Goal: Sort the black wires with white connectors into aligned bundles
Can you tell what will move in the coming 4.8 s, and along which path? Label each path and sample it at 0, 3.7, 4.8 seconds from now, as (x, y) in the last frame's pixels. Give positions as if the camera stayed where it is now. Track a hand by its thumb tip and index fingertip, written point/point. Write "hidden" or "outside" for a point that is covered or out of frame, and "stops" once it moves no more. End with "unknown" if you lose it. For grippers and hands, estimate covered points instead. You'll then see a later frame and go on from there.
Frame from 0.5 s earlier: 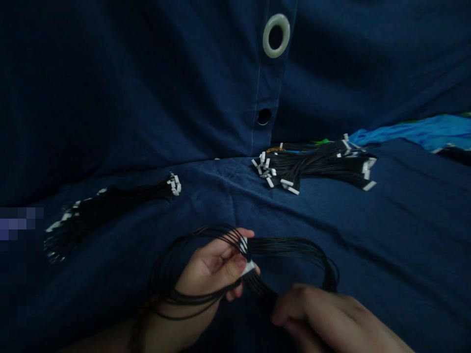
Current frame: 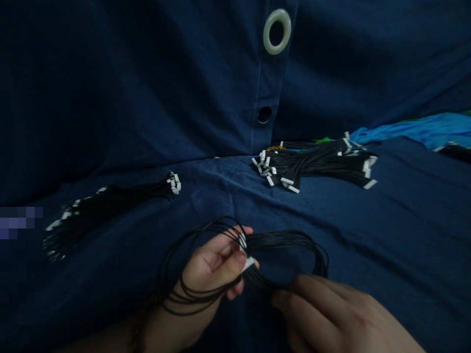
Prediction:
bundle of black wires with white connectors: (249, 253) (281, 285) (281, 285)
left hand: (250, 250)/(249, 232) (253, 288)/(264, 275) (255, 288)/(267, 278)

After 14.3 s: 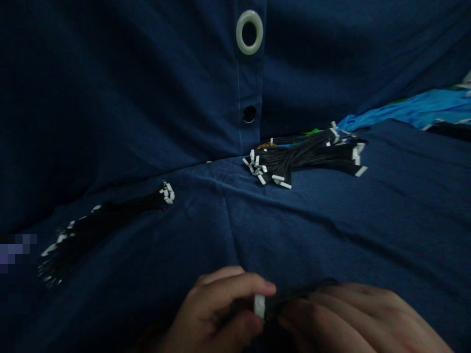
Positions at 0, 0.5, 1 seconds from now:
bundle of black wires with white connectors: (274, 304) (237, 250) (238, 249)
left hand: (260, 320)/(278, 292) (237, 248)/(234, 231) (237, 248)/(233, 230)

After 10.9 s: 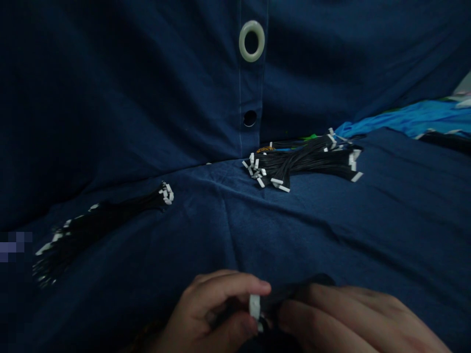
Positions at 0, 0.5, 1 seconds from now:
bundle of black wires with white connectors: (271, 308) (279, 312) (270, 292)
left hand: (253, 319)/(264, 288) (260, 331)/(273, 298) (263, 303)/(268, 273)

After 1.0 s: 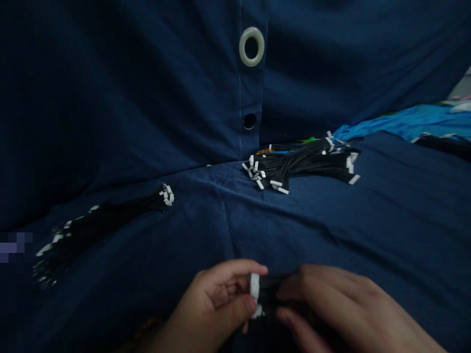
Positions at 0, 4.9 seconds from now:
bundle of black wires with white connectors: (269, 292) (299, 161)

